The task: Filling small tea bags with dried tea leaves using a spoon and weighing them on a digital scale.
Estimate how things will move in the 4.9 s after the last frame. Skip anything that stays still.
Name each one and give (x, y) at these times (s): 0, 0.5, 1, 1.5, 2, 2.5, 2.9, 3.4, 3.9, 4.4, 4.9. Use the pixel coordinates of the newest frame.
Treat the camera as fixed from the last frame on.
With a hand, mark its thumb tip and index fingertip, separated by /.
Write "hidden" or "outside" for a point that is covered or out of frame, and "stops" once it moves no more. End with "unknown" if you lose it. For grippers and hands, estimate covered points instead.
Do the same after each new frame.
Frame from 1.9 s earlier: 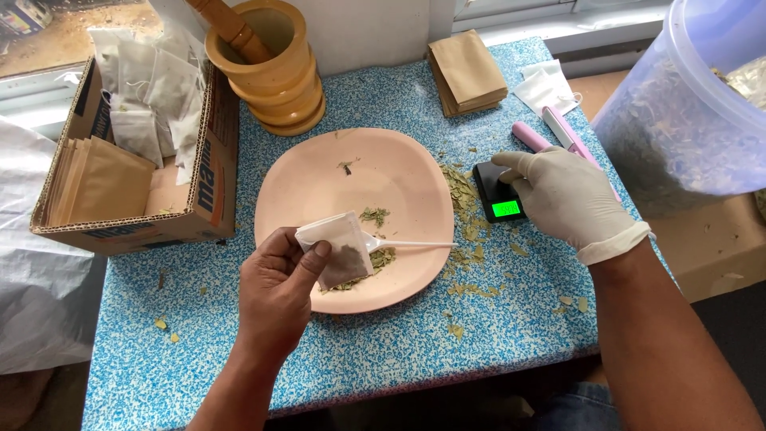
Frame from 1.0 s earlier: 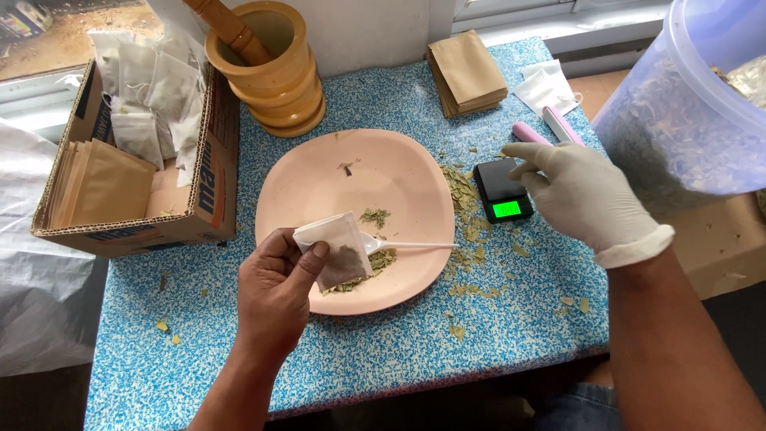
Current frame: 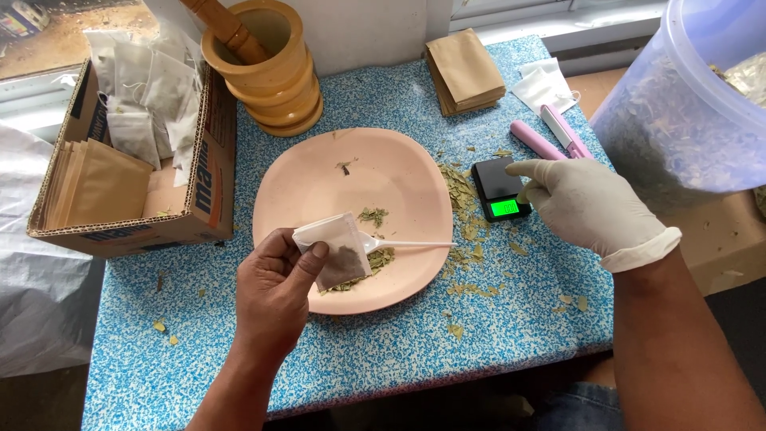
white filled tea bag: (334, 250) (333, 251) (338, 252) (339, 252) (375, 211) (502, 155) (502, 162) (499, 170) stops
right hand: (527, 185)/(509, 172) (525, 184)/(507, 166) (367, 265)/(359, 230) (359, 267)/(351, 244) (404, 229)/(399, 196) (516, 165)/(517, 136) (515, 170)/(516, 146) (525, 168)/(530, 148) (535, 155)/(536, 145) stops

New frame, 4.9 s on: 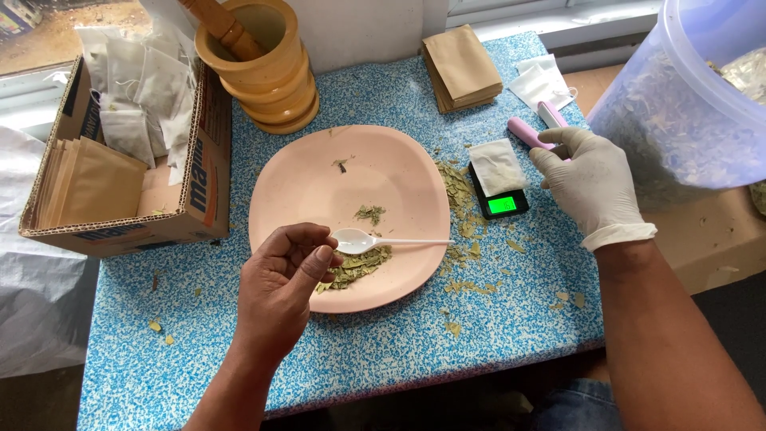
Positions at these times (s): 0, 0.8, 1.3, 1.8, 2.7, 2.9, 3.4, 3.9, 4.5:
white filled tea bag: (497, 168) (497, 168) (497, 167) (497, 163) (281, 224) (251, 225) (283, 231) (319, 244) (325, 242)
white plastic spoon: (390, 242) (390, 242) (390, 242) (390, 242) (390, 242) (398, 236) (416, 223) (414, 202) (404, 223)
left hand: (327, 251)/(330, 233) (329, 251)/(330, 234) (329, 253)/(332, 235) (326, 249)/(329, 232) (282, 225)/(287, 218) (247, 223)/(253, 218) (270, 232)/(277, 232) (306, 246)/(308, 253) (313, 248)/(320, 224)
right hand: (534, 152)/(533, 141) (523, 159)/(527, 151) (513, 164)/(518, 159) (520, 169)/(514, 146) (333, 231)/(332, 202) (375, 245)/(377, 226) (397, 237)/(399, 228) (393, 216)/(392, 201) (383, 231)/(379, 220)

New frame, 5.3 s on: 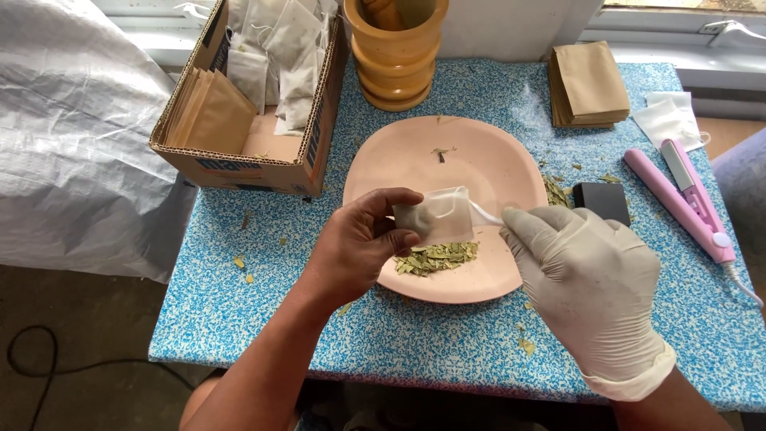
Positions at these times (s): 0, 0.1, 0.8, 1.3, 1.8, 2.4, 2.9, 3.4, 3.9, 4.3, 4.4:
white filled tea bag: (434, 217) (436, 222) (443, 223) (446, 226) (445, 229) (442, 217) (434, 213) (429, 213) (435, 227) (421, 220) (420, 219)
white plastic spoon: (494, 221) (492, 229) (491, 228) (490, 230) (486, 236) (488, 227) (494, 226) (498, 222) (479, 236) (487, 230) (489, 230)
left hand: (418, 240)/(422, 201) (416, 239)/(423, 203) (418, 244)/(433, 197) (421, 248)/(434, 197) (418, 247)/(433, 199) (414, 242)/(427, 193) (409, 239)/(420, 190) (403, 239)/(412, 189) (419, 247)/(432, 199) (403, 237)/(414, 190) (401, 235)/(412, 188)
right hand: (507, 224)/(506, 211) (502, 234)/(504, 217) (500, 234)/(500, 220) (499, 236)/(497, 220) (495, 245)/(490, 225) (502, 242)/(503, 221) (503, 240)/(505, 222) (506, 238)/(507, 215) (485, 247)/(485, 226) (497, 244)/(495, 226) (497, 243)/(496, 225)

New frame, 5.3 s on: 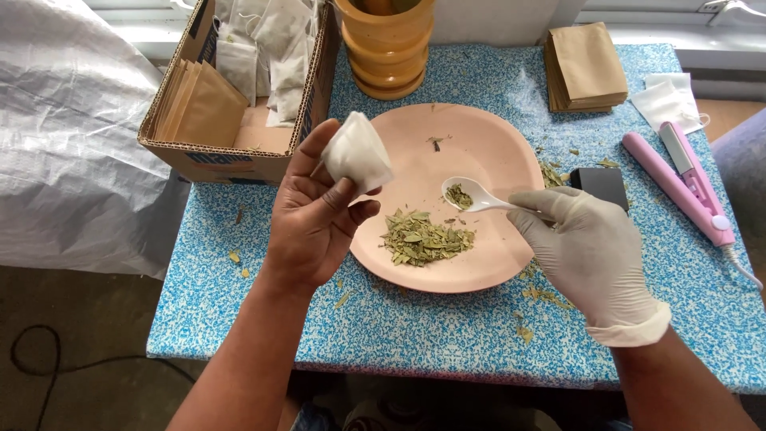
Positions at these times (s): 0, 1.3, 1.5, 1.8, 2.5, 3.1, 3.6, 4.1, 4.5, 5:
white filled tea bag: (357, 156) (380, 178) (387, 182) (436, 205) (450, 220) (460, 227) (451, 243) (424, 221) (417, 217) (416, 217)
white plastic spoon: (505, 205) (454, 237) (448, 241) (485, 248) stops
left hand: (352, 184)/(333, 127) (353, 178)/(350, 169) (360, 182)/(358, 173) (408, 209)/(407, 200) (439, 227)/(455, 212) (438, 230)/(434, 198) (439, 234)/(436, 210) (414, 219)/(406, 190) (408, 217)/(396, 184) (410, 217)/(397, 184)
right hand: (509, 214)/(511, 195) (460, 241)/(463, 229) (454, 246)/(457, 221) (460, 232)/(464, 209) (475, 225)/(470, 207) (491, 215)/(488, 198) (474, 226)/(471, 207) (627, 182)/(608, 159) (630, 186)/(597, 165) (632, 193)/(592, 165)

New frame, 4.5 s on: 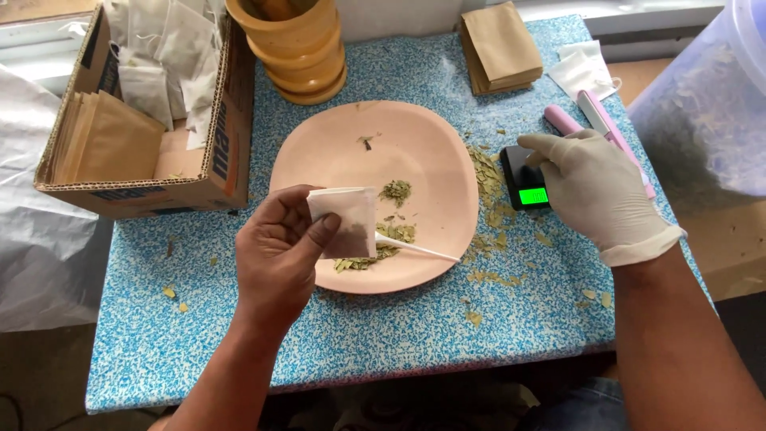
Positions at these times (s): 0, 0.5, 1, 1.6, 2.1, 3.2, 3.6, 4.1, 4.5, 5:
white filled tea bag: (345, 221) (344, 222) (344, 223) (342, 222) (341, 221) (342, 224) (343, 223) (357, 228) (363, 228) (436, 162)
left hand: (335, 223)/(319, 192) (337, 223)/(320, 191) (335, 223)/(319, 192) (334, 222)/(316, 192) (331, 223)/(313, 189) (334, 224)/(318, 192) (334, 225)/(316, 192) (352, 228)/(338, 200) (356, 230)/(339, 201) (363, 237)/(340, 187)
right hand: (551, 158)/(520, 142) (555, 164)/(516, 142) (560, 167)/(516, 142) (555, 163)/(518, 141) (586, 157)/(555, 142) (559, 177)/(543, 159) (561, 174)/(547, 156) (385, 258)/(379, 213) (380, 250)/(374, 222) (451, 192)/(453, 153)

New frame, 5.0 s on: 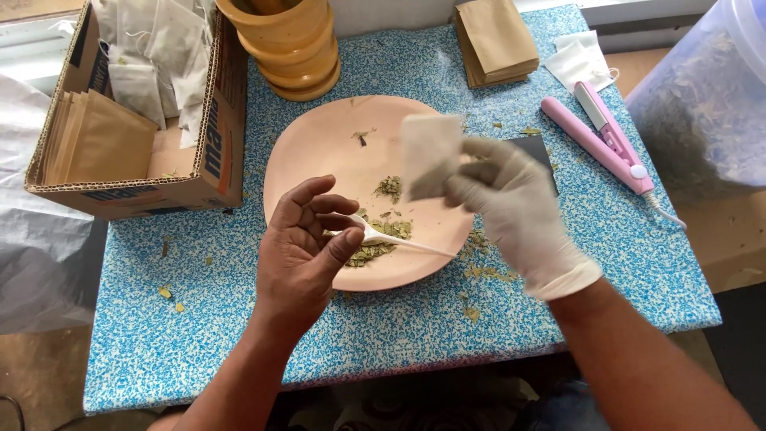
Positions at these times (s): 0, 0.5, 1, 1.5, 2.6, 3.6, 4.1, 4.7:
white filled tea bag: (431, 157) (534, 129) (530, 143) stops
right hand: (446, 187)/(448, 147) (549, 147)/(555, 113) (544, 163)/(547, 122) (565, 131)/(573, 110) (577, 119)/(575, 106) (578, 120)/(573, 109) (557, 131)/(558, 116) (549, 142)/(542, 114)

